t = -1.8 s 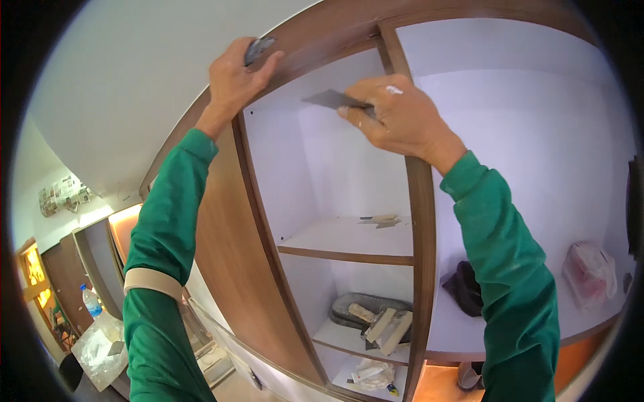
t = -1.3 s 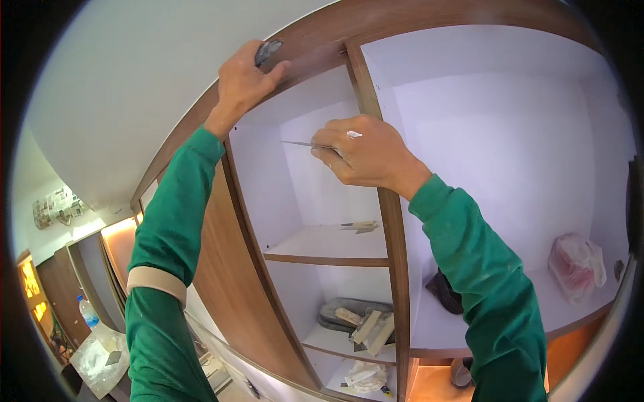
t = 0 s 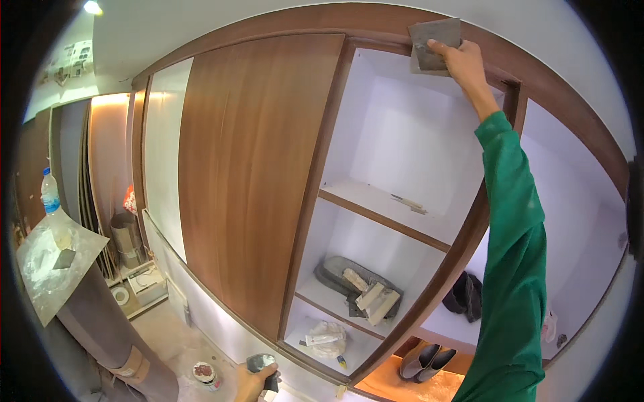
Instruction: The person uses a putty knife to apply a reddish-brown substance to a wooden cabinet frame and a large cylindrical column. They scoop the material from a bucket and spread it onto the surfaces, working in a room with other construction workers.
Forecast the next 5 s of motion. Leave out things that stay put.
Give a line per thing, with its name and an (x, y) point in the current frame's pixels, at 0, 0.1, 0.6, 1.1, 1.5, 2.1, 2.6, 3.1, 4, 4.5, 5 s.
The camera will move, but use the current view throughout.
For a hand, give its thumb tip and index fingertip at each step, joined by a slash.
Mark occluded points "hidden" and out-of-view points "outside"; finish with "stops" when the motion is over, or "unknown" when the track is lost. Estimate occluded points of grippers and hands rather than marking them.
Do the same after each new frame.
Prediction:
dark scraper with white putty: (264, 368) (250, 369) (229, 366) (227, 365) (224, 364) (216, 360) (202, 359) (201, 339) (302, 8) (335, 10) (315, 12)
pair of flat metal scraper blades: (434, 45) (417, 41) (365, 25) (362, 26) (358, 21) (332, 34) (304, 30) (251, 266) (355, 380) (368, 370) (371, 375)
left hand: (276, 366)/(272, 363) (260, 366)/(259, 365) (240, 365)/(235, 360) (236, 366)/(232, 361) (233, 366)/(231, 362) (225, 362)/(223, 361) (208, 362)/(208, 359) (210, 335)/(210, 336) (318, 21)/(292, 12) (345, 31)/(329, 6) (337, 11)/(328, 12)
right hand: (431, 42)/(438, 49) (413, 37)/(421, 43) (359, 25)/(377, 28) (360, 23)/(380, 24) (355, 16)/(371, 19) (329, 27)/(346, 31) (301, 26)/(316, 26) (251, 271)/(254, 261) (354, 382)/(365, 373) (372, 370)/(374, 371) (376, 376)/(378, 373)

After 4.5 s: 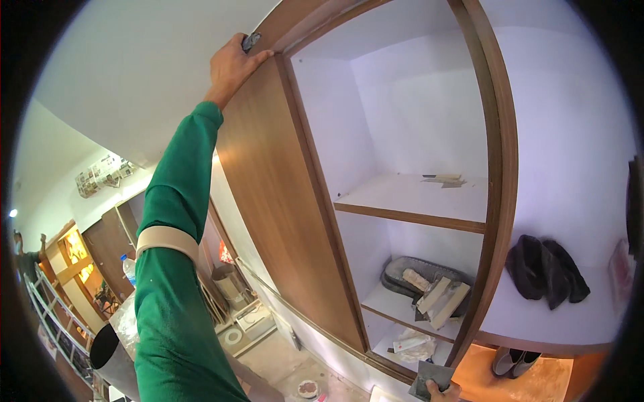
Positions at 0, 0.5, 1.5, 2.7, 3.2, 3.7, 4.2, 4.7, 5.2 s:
dark scraper with white putty: (251, 41) (236, 57) (290, 45) outside outside outside outside outside (181, 371)
pair of flat metal scraper blades: (431, 380) (435, 385) (435, 386) (404, 393) (397, 396) (402, 401) (398, 400) outside (297, 397)
left hand: (272, 51)/(247, 41) (250, 42)/(248, 47) (308, 53)/(285, 17) outside outside outside outside outside (170, 368)/(166, 356)
right hand: (430, 381)/(442, 379) (436, 387)/(449, 381) (431, 391)/(434, 388) (403, 395)/(406, 390) (394, 397)/(396, 392) outside/(402, 400) (396, 401)/(398, 396) outside/(381, 401) (295, 396)/(300, 396)

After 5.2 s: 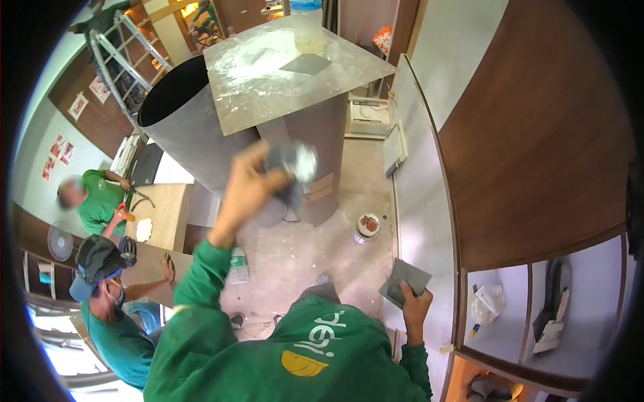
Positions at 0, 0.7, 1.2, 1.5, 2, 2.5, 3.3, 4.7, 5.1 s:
dark scraper with white putty: (292, 169) (282, 88) (282, 88) (282, 88) (282, 88) (282, 88) (282, 88) hidden hidden
pair of flat metal scraper blades: (404, 282) (399, 276) (380, 266) (380, 260) (383, 262) (375, 253) (397, 271) (361, 277) (338, 252)
white tube of red paste: (485, 303) (485, 303) (485, 303) (485, 303) (485, 303) (485, 303) (485, 303) (395, 297) (360, 260)
small white tube cap: hidden hidden hidden hidden hidden hidden hidden (395, 267) (361, 242)
left hand: (290, 174)/(293, 149) (312, 247)/(317, 239) (250, 264)/(251, 264) (316, 239)/(323, 238) (363, 256)/(366, 255) (352, 225)/(359, 225) (387, 266)/(392, 261) (393, 269)/(399, 262) (366, 238)/(362, 242)
right hand: (405, 282)/(405, 281) (397, 275)/(398, 275) (380, 269)/(381, 267) (381, 263)/(382, 259) (385, 267)/(388, 265) (399, 266)/(395, 266) (445, 280)/(429, 278) (411, 289)/(401, 285) (366, 261)/(369, 251)

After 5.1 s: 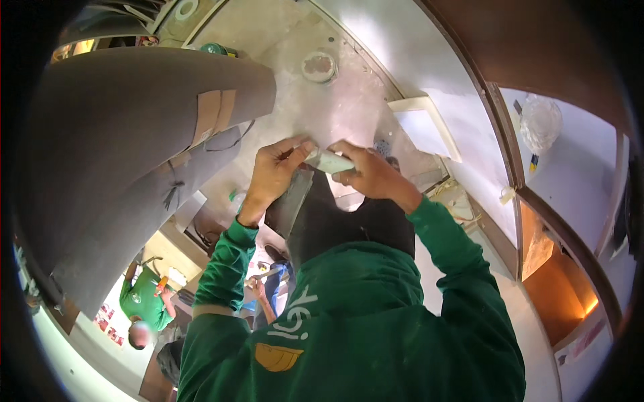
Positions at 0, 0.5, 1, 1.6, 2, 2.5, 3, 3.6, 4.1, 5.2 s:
pair of flat metal scraper blades: (291, 202) (308, 148) (304, 132) (299, 149) (298, 150) (297, 146) (294, 146) (321, 126) (306, 122) (316, 109)
white tube of red paste: (332, 162) (343, 123) (339, 100) (333, 49) (329, 47) (330, 48) (343, 46) (348, 65) (330, 79) (320, 81)
small white tube cap: (309, 155) (322, 120) (312, 103) (277, 124) (272, 130) (270, 127) (271, 124) hidden hidden hidden
left hand: (310, 146)/(313, 148) (324, 116)/(327, 122) (311, 104)/(312, 103) (281, 126)/(282, 125) (277, 129)/(278, 130) (275, 125)/(276, 126) (275, 125)/(275, 124) (312, 112)/(307, 113) (316, 92)/(318, 97) (317, 88)/(318, 90)
right hand: (338, 174)/(332, 152) (344, 121)/(337, 112) (321, 105)/(318, 103) (332, 57)/(332, 51) (327, 56)/(324, 50) (327, 56)/(324, 51) (330, 57)/(329, 53) (343, 67)/(338, 66) (330, 77)/(326, 77) (321, 85)/(319, 90)

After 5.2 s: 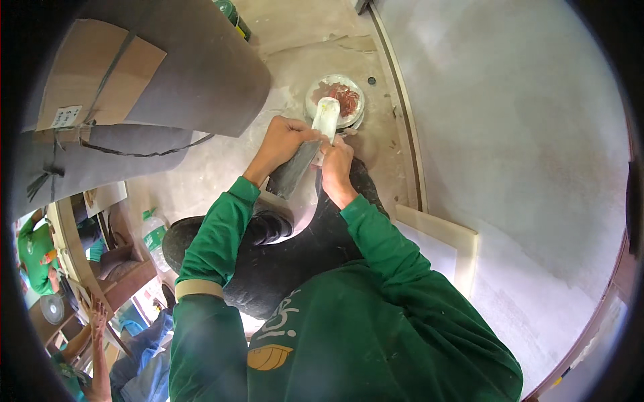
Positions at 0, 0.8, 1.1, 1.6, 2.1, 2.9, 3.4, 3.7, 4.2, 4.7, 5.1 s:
pair of flat metal scraper blades: (293, 169) (340, 167) (326, 173) (215, 175) (204, 183) (205, 188) (206, 186) (210, 181) (215, 177) (246, 153) (321, 170)
white tube of red paste: (325, 125) (355, 127) (378, 119) (373, 97) hidden hidden hidden hidden hidden (374, 89) (402, 131)
left hand: (315, 134)/(314, 138) (343, 129)/(346, 135) (329, 125)/(320, 130) (186, 108)/(180, 127) (170, 122)/(167, 138) (168, 125)/(168, 141) (171, 124)/(169, 142) (180, 116)/(176, 138) (188, 115)/(180, 134) (236, 112)/(233, 114) (325, 153)/(319, 155)
right hand: (324, 133)/(316, 140) (353, 105)/(346, 107) (361, 102)/(359, 106) (372, 99)/(373, 92) (372, 97)/(371, 91) (367, 96)/(363, 86) (371, 94)/(368, 86) (374, 93)/(373, 87) (371, 101)/(374, 98) (371, 93)/(372, 91) (396, 131)/(397, 131)

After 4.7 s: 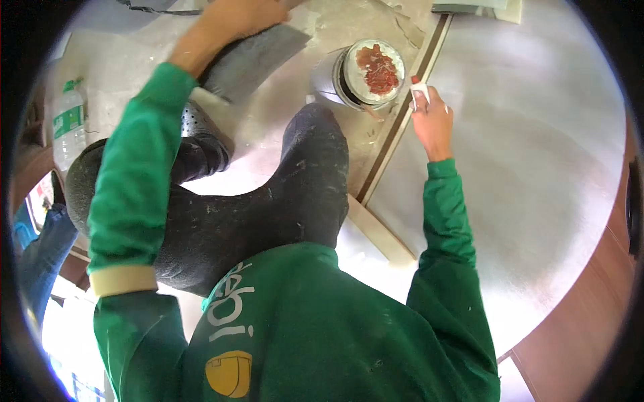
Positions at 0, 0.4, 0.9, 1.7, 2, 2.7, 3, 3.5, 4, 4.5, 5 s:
pair of flat metal scraper blades: (256, 62) (287, 114) (271, 108) (213, 160) (201, 171) (170, 147) (149, 150) (191, 159) (216, 134) (211, 90) (220, 85)
white tube of red paste: (420, 94) (415, 146) (403, 164) (407, 98) (386, 72) (367, 56) (390, 83) (351, 62) (355, 139) (322, 115) (328, 86)
small white tube cap: hidden hidden hidden (380, 16) outside (330, 4) outside (288, 26) (331, 76) (293, 55) (296, 48)
left hand: (288, 8)/(278, 7) (302, 100)/(294, 97) (282, 90)/(274, 85) (367, 30)/outside (341, 26)/outside (306, 32)/outside outside (320, 68)/(313, 40) (346, 54)/(354, 38) (315, 49)/(309, 45) (310, 39)/(304, 34)
right hand: (417, 96)/(416, 93) (411, 143)/(408, 140) (399, 162)/(401, 158) (375, 93)/(388, 61) (353, 75)/(370, 44) (342, 68)/(356, 36) (381, 95)/(379, 66) (364, 88)/(375, 63) (355, 104)/(336, 79) (323, 60)/(284, 70) (343, 120)/(335, 104)

